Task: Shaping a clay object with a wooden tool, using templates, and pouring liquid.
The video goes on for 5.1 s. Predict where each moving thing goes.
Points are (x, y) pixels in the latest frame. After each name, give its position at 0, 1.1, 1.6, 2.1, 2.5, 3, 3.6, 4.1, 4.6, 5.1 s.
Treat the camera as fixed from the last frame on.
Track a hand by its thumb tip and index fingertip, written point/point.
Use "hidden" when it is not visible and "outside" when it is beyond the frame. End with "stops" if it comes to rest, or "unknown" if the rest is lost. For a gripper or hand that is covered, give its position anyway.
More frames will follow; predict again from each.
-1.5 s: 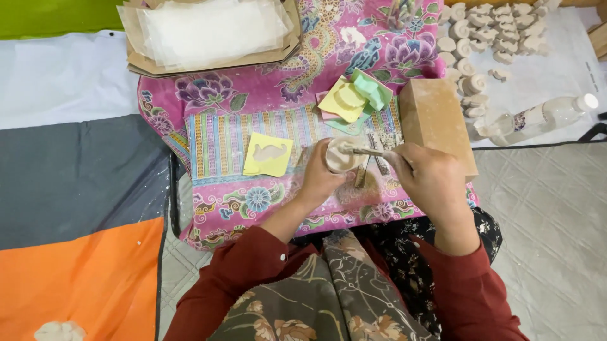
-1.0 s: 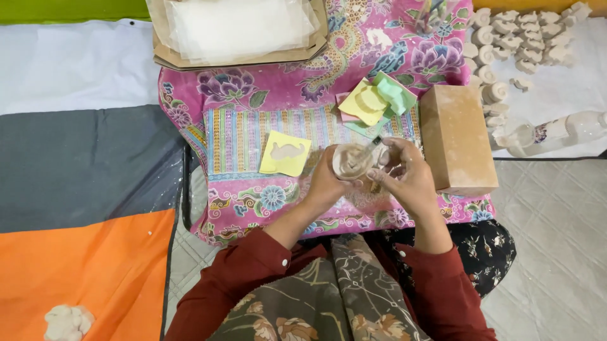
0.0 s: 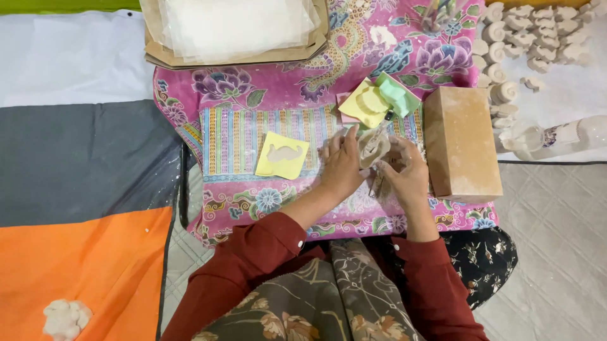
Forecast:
yellow mold filled with plaster: (283, 155) (282, 154) (283, 154) (313, 126) (370, 41) outside stops
left hand: (369, 173)/(356, 126) (257, 157)/(257, 141) (261, 159)/(261, 137) (284, 132)/(286, 99) (341, 50)/(342, 19) outside outside (348, 5)/outside (353, 7)/outside outside
right hand: (378, 162)/(393, 137) (305, 167)/(312, 140) (303, 165)/(316, 135) (339, 140)/(359, 103) (400, 47)/(411, 27) (396, 5)/outside (390, 15)/outside (394, 14)/outside (387, 18)/outside (387, 25)/(385, 7)

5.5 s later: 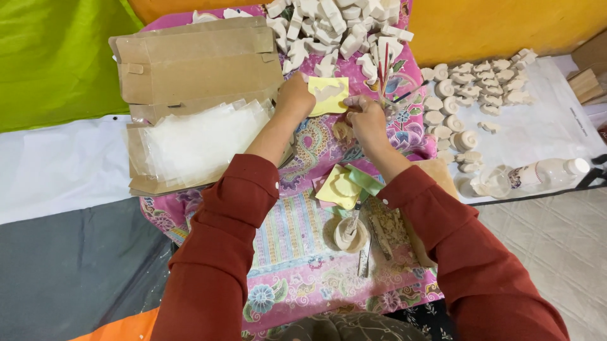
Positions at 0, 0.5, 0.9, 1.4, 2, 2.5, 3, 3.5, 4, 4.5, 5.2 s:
left hand: (307, 97)/(305, 85) (305, 93)/(309, 85) (318, 60)/(322, 58) (323, 60)/(331, 61) (319, 61)/(328, 59) (302, 61)/(312, 52) (306, 86)/(304, 69) (306, 83)/(302, 63) (311, 83)/(304, 66) (307, 87)/(304, 70) (304, 85)/(303, 65)
right hand: (347, 116)/(342, 102) (342, 113)/(341, 98) (341, 112)/(341, 98) (341, 113)/(342, 99) (340, 112)/(341, 98) (340, 112)/(338, 97) (335, 108)/(337, 91) (334, 102)/(336, 86) (332, 105)/(338, 86) (333, 103)/(342, 84) (344, 114)/(347, 91)

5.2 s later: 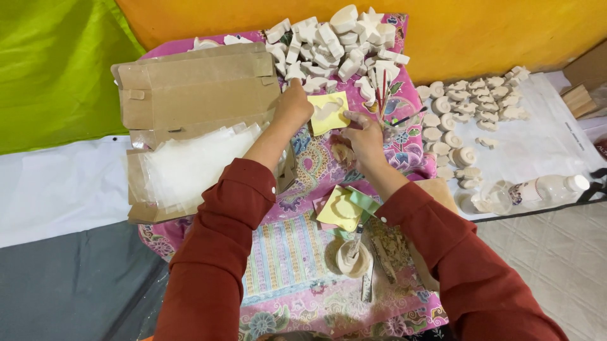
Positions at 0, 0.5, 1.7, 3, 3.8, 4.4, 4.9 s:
yellow mold filled with plaster: (328, 112) (327, 111) (331, 108) (328, 105) (329, 101) stops
left hand: (302, 108)/(301, 88) (306, 114)/(312, 101) (306, 109)/(304, 106) (303, 93)/(308, 88) (303, 104)/(303, 95) (302, 108)/(301, 101) (302, 109)/(300, 102)
right hand: (342, 135)/(345, 113) (341, 126)/(345, 109) (340, 135)/(338, 118) (349, 117)/(342, 105) (348, 100)/(350, 103) (352, 103)/(353, 99) (354, 95)/(358, 98)

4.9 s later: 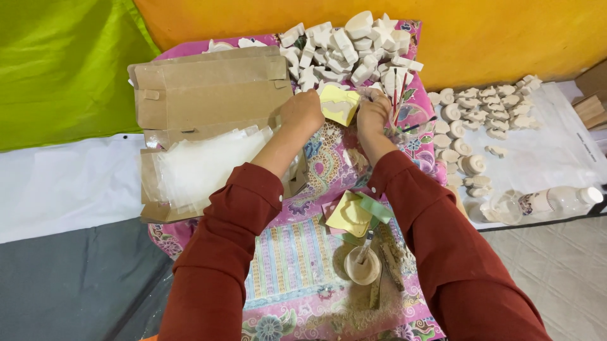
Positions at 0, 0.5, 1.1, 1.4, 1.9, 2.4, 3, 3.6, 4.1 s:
left hand: (314, 115)/(312, 107) (315, 116)/(312, 104) (308, 108)/(305, 95) (298, 133)/(295, 119) (303, 126)/(299, 114) (314, 115)/(310, 104) (318, 119)/(310, 113) stops
right hand: (364, 100)/(368, 104) (356, 101)/(358, 95) (356, 110)/(354, 96) (356, 146)/(350, 133) (358, 134)/(352, 133) (347, 121)/(345, 122) (349, 122)/(349, 124) (351, 124)/(350, 125) (350, 119)/(350, 121)

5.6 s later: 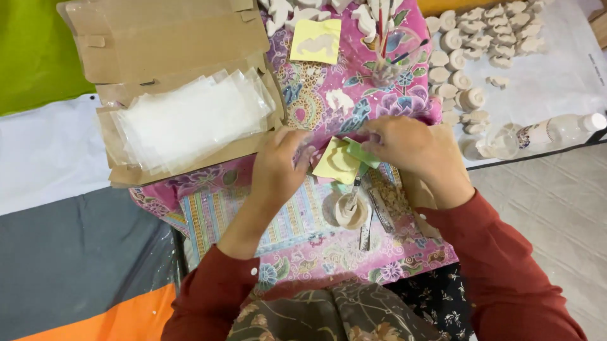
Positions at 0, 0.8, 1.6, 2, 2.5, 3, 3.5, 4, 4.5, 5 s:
empty yellow shell mold: (338, 161) (346, 156) (280, 195) (272, 205) stops
clear plastic cup of white powder: (498, 142) (498, 142) (498, 142) (498, 142) (498, 139) (516, 141) (491, 233) (337, 261) (345, 265) (342, 248)
clear plastic spoon: hidden hidden hidden hidden hidden hidden (518, 231) (341, 269) (337, 271) (345, 265)
left hand: (316, 147)/(312, 134) (337, 167)/(334, 153) (272, 202)/(285, 206) (240, 230)/(278, 231) (306, 248)/(327, 266) (338, 255)/(341, 254) (410, 302)/(384, 224) (349, 281)/(318, 236) (355, 275)/(324, 239) (335, 247)/(318, 229)
right hand: (364, 146)/(364, 139) (369, 161)/(373, 138) (387, 183)/(388, 162) (520, 148)/(519, 145) (496, 160)/(495, 156) (514, 157)/(511, 162) (519, 253)/(531, 264) (352, 301)/(356, 297) (354, 284)/(350, 275) (355, 268)/(354, 269)

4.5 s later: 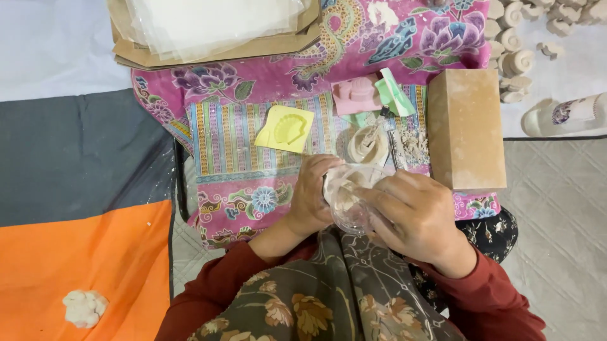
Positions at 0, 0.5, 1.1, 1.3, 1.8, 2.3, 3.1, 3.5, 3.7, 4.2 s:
clear plastic cup of white powder: (353, 196) (352, 180) (351, 175) (344, 169) (323, 158) (324, 159) (340, 180) (340, 174) stops
clear plastic spoon: (349, 190) (355, 190) (362, 175) (362, 171) (387, 149) (383, 151) (345, 173) (341, 182) (347, 178) (342, 173)
left hand: (362, 208)/(336, 166) (344, 179)/(331, 155) (330, 178)/(329, 154) (327, 180)/(324, 151) (315, 179)/(302, 149) (318, 181)/(304, 148) (334, 183)/(321, 156) (319, 178)/(324, 152) (315, 177)/(323, 151) (318, 182)/(326, 152)
right hand: (365, 206)/(363, 196) (366, 194)/(364, 197) (388, 168)/(379, 169) (398, 163)/(388, 162) (415, 155)/(409, 151) (407, 164)/(400, 162) (362, 179)/(357, 177) (357, 184)/(353, 186) (367, 170)/(359, 171) (357, 175)/(351, 176)

